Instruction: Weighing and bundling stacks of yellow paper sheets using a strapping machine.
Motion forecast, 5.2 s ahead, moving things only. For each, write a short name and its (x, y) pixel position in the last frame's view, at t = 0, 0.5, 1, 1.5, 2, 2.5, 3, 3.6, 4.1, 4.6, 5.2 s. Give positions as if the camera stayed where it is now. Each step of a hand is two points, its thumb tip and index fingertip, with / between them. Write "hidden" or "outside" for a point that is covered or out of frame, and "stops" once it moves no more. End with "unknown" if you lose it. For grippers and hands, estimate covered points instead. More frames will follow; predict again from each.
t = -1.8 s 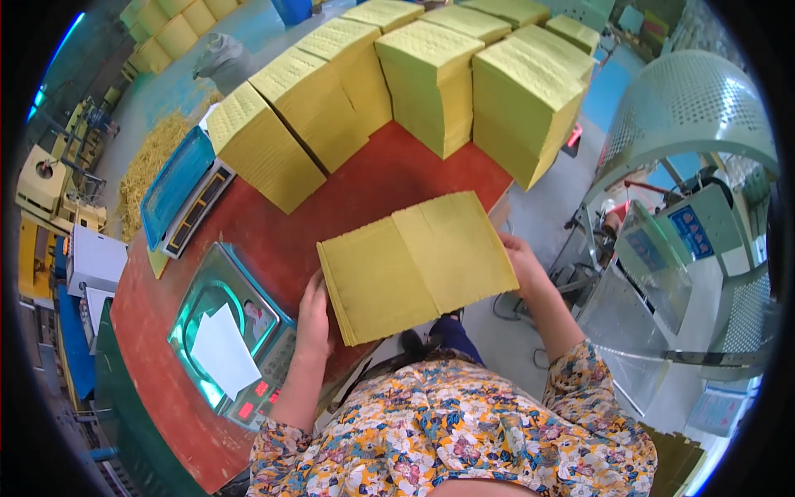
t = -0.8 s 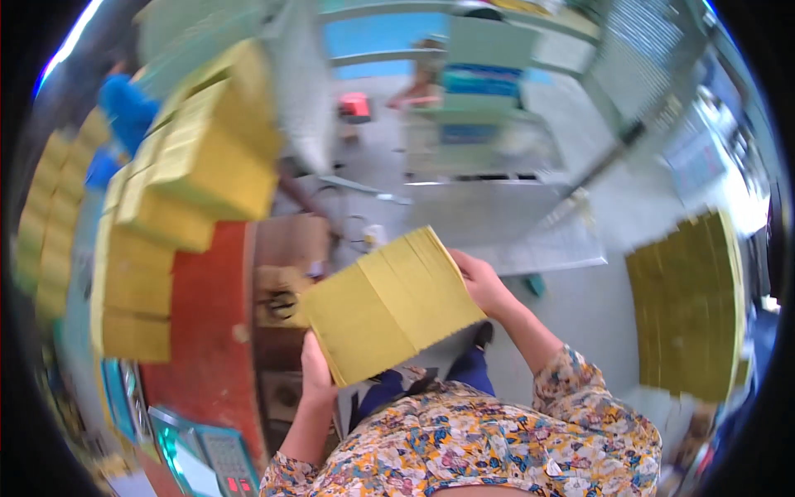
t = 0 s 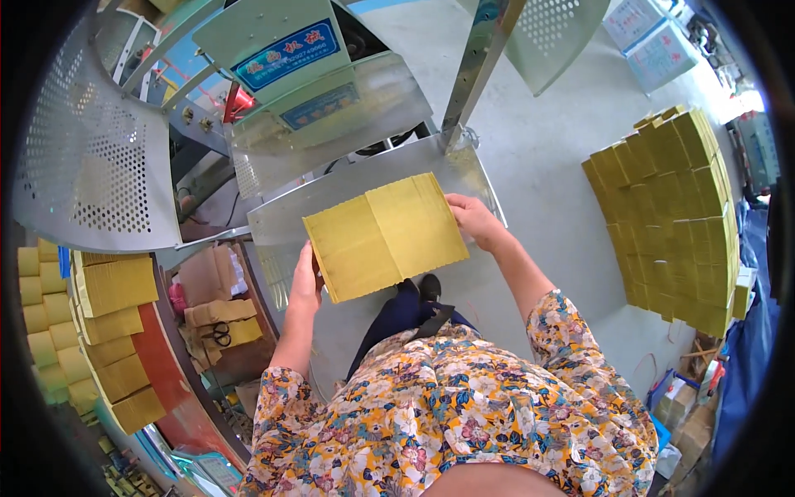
yellow paper stack: (385, 236) (359, 183) (374, 157) (393, 161) (392, 149) (398, 151) (392, 159) (378, 202) (377, 198) (378, 202) (380, 178)
left hand: (305, 242)/(326, 237) (292, 219)/(312, 202) (312, 193)/(324, 180) (331, 196)/(339, 181) (328, 189)/(332, 171) (329, 193)/(340, 175) (326, 195)/(336, 183) (302, 205)/(328, 210) (301, 202)/(324, 210) (297, 215)/(318, 216) (315, 196)/(333, 183)
right hand: (441, 208)/(432, 204) (428, 160)/(416, 149) (441, 151)/(438, 138) (490, 153)/(488, 151) (329, 210)/(314, 160) (334, 211)/(318, 169) (456, 178)/(465, 151) (427, 171)/(436, 177) (446, 172)/(435, 175) (451, 175)/(439, 175) (441, 140)/(427, 133)

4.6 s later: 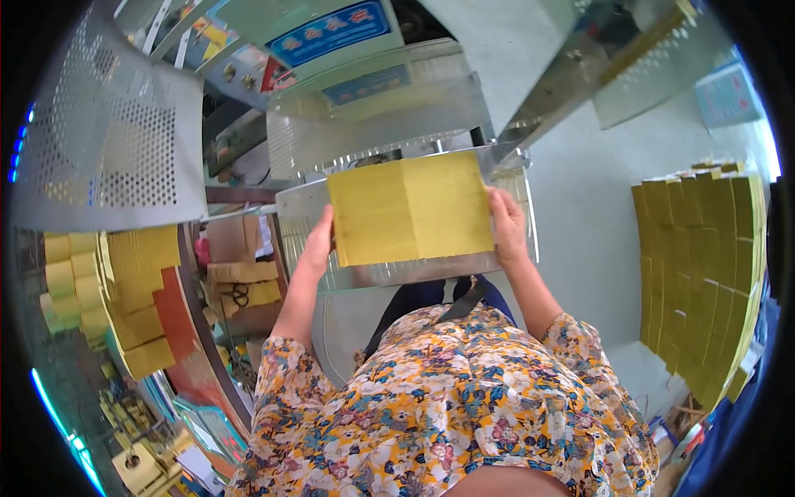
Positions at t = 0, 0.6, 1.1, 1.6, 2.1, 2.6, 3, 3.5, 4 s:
yellow paper stack: (410, 207) (415, 186) (410, 154) (411, 148) (422, 144) (403, 166) (396, 210) (398, 212) (375, 208)
left hand: (324, 207)/(347, 207) (344, 195)/(366, 180) (350, 159)/(359, 146) (356, 150)/(368, 141) (366, 143)/(383, 141) (343, 176)/(362, 167) (336, 223)/(349, 222) (340, 231)/(338, 227) (323, 209)/(339, 203)
right hand: (492, 195)/(479, 191) (488, 158)/(474, 143) (476, 130)/(463, 118) (476, 128)/(471, 111) (478, 129)/(466, 123) (468, 135)/(443, 128) (464, 190)/(454, 181) (466, 196)/(461, 190) (433, 183)/(427, 183)

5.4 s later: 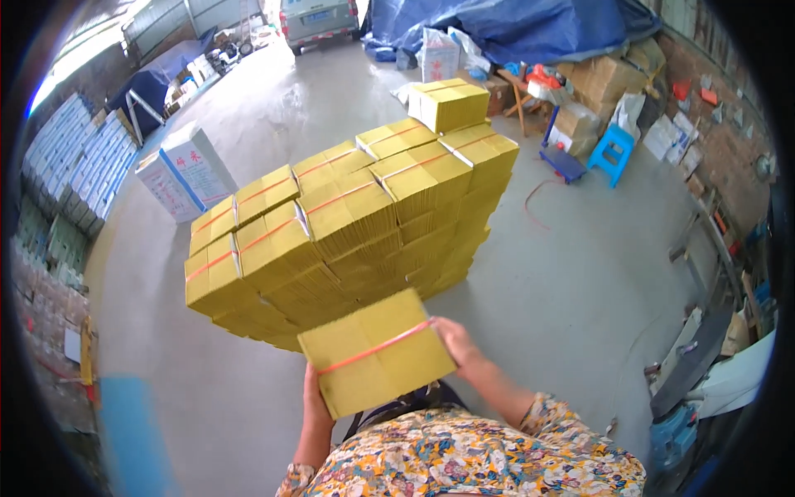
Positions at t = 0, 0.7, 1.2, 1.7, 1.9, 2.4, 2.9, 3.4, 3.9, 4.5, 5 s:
yellow paper stack: (376, 353) (395, 94) (400, 88) (398, 87) (398, 88) (397, 90) (379, 115) hidden hidden hidden hidden
left hand: (310, 362)/(328, 350) (335, 133)/(345, 137) (348, 130)/(352, 141) (354, 128)/(355, 138) (355, 127)/(356, 140) (356, 130)/(357, 142) (345, 293)/(332, 295) outside outside unknown
right hand: (433, 322)/(424, 321) (429, 106)/(412, 117) (430, 134)/(431, 127) (424, 130)/(433, 124) (423, 137)/(434, 127) (436, 145)/(435, 129) (365, 237)/(354, 240) outside outside unknown

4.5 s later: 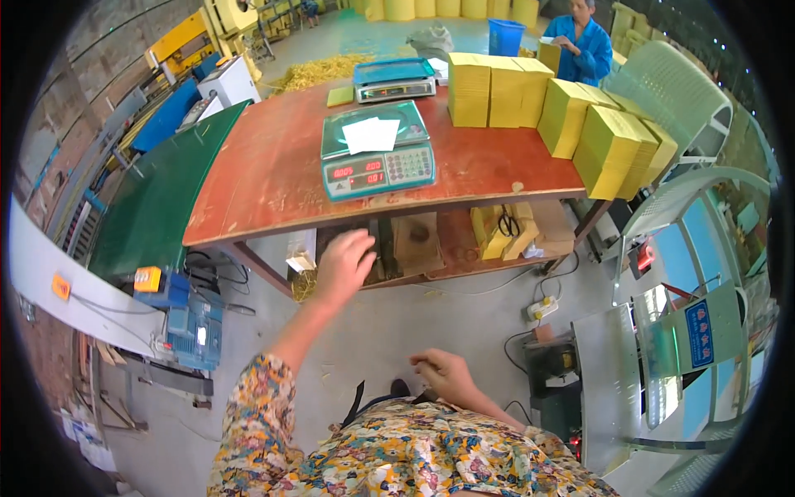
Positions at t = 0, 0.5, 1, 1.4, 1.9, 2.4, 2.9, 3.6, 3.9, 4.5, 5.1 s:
yellow paper stack: (606, 153) (606, 153) (606, 153) (606, 153) (606, 153) (606, 153) (606, 153) (606, 153) (606, 153) (590, 162) (541, 170)
white paper sheet: (360, 135) (368, 121) (422, 140) (427, 165) (409, 145) (459, 151) (536, 182) (558, 204) (598, 218) (611, 217) (599, 190)
white paper sheet: (384, 134) (384, 134) (384, 134) (374, 142) (377, 122) (443, 143) (554, 97) (613, 130) (614, 131) (593, 136) hidden
left hand: (371, 256)/(370, 242) (376, 151)/(374, 147) (421, 180)/(417, 167) (387, 166)/(375, 147) (361, 125)/(364, 134) (421, 140)/(424, 143) (536, 90)/(540, 89) (595, 115)/(591, 118) (595, 103)/(591, 109) (591, 128)/(593, 119) (510, 130)/(503, 121)
right hand: (418, 369)/(413, 362) (450, 247)/(444, 248) (426, 164)/(420, 166) (437, 188)/(432, 185) (406, 168)/(397, 163) (459, 173)/(455, 172) (532, 200)/(527, 199) (550, 220)/(545, 220) (580, 228)/(578, 223) (606, 227)/(599, 226) (592, 205)/(587, 205)

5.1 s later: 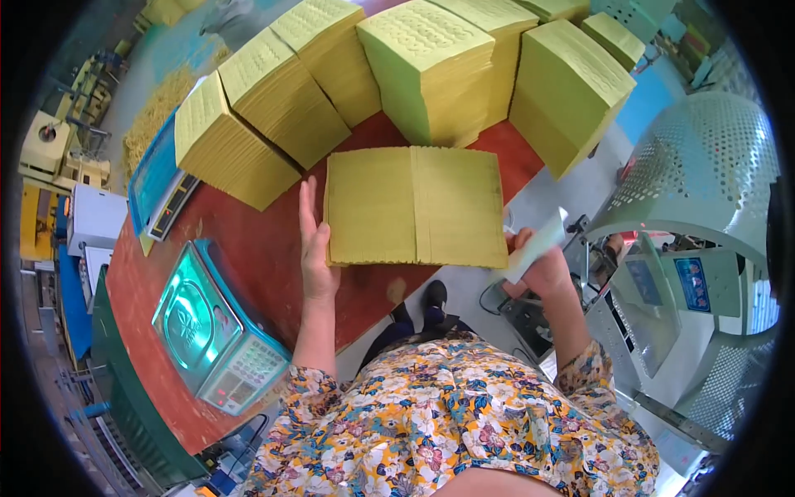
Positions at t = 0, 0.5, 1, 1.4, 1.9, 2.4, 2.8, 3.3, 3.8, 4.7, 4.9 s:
yellow paper stack: (416, 207) (410, 209) (406, 211) (396, 213) (444, 258) (572, 382) (601, 373) (598, 377) (598, 381) (620, 367) (623, 369)
white paper sheet: (535, 246) (505, 209) (496, 204) (482, 179) hidden hidden hidden hidden hidden hidden hidden
left hand: (324, 224)/(306, 184) (304, 206)/(330, 190) (310, 206)/(341, 193) (298, 200)/(334, 190) (355, 227)/(392, 218) (570, 353)/(576, 355) (610, 356)/(606, 353) (613, 357)/(605, 356) (612, 360)/(601, 357) (609, 387)/(610, 378) (611, 388)/(612, 378)
right hand: (527, 244)/(517, 247) (494, 215)/(491, 195) (487, 211)/(487, 189) (482, 214)/(492, 186) (522, 279)/(521, 255) (599, 421)/(605, 407) (623, 402)/(627, 391) (624, 406)/(628, 393) (625, 408)/(628, 396) (638, 401)/(640, 402) (637, 406)/(640, 406)

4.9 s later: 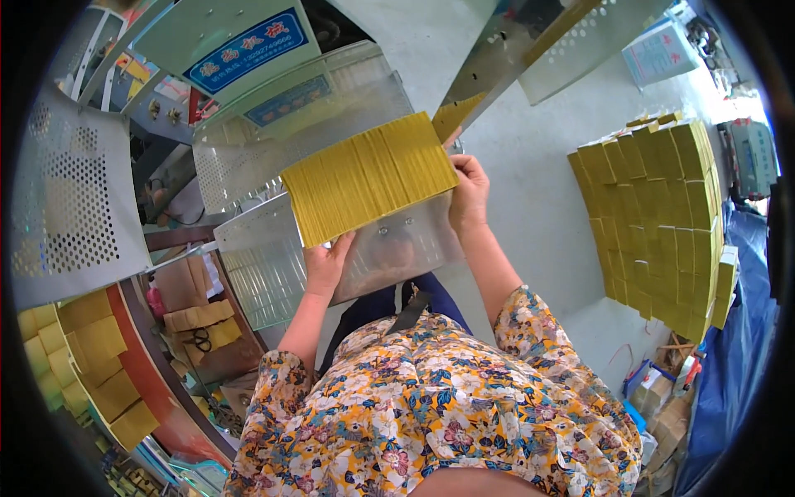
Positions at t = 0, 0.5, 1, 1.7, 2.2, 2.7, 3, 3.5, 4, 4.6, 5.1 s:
yellow paper stack: (369, 179) (363, 181) (376, 175) (367, 179) (354, 225) (362, 219) (353, 220) (358, 222) (343, 162) (340, 155) (344, 155)
white paper sheet: (296, 220) (302, 215) hidden hidden (276, 249) (285, 242) hidden hidden hidden hidden hidden
left hand: (349, 233)/(340, 224) (348, 236)/(297, 192) (342, 228)/(330, 209) (339, 236)/(327, 221) (291, 228)/(300, 226) (277, 228)/(301, 222) (274, 235)/(296, 226) (281, 238)/(304, 219) (284, 174)/(298, 159) (291, 171)/(289, 155) (296, 172)/(300, 160)
right hand: (445, 170)/(446, 165) (304, 235)/(276, 180) (303, 232)/(283, 183) (444, 177)/(433, 167) (423, 194)/(414, 195) (440, 194)/(426, 183) (426, 188)/(413, 176) (424, 194)/(413, 175) (406, 129)/(398, 116) (403, 133)/(402, 112) (398, 134)/(399, 117)

